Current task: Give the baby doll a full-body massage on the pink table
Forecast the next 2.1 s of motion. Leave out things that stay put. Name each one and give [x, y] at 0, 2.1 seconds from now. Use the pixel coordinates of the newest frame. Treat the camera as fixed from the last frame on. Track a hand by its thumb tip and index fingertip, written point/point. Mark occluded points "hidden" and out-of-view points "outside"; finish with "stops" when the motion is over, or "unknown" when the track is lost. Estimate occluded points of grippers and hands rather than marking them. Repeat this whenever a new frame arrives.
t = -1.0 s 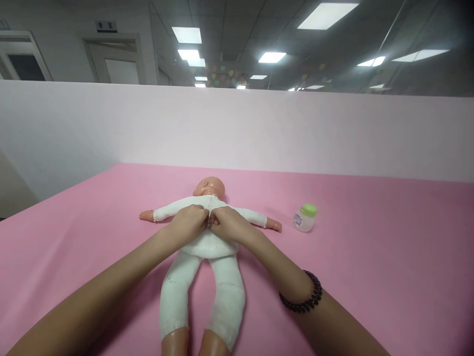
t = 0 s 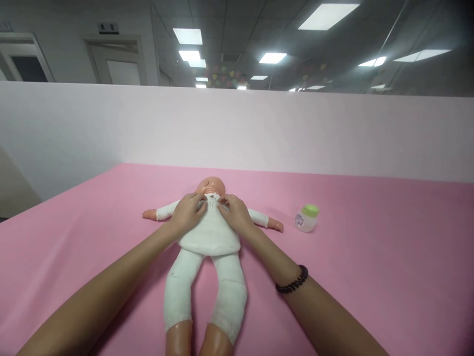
left hand: [205, 203]/[208, 201] [196, 217]/[203, 218]
right hand: [220, 205]/[219, 203] [198, 186]/[218, 178]

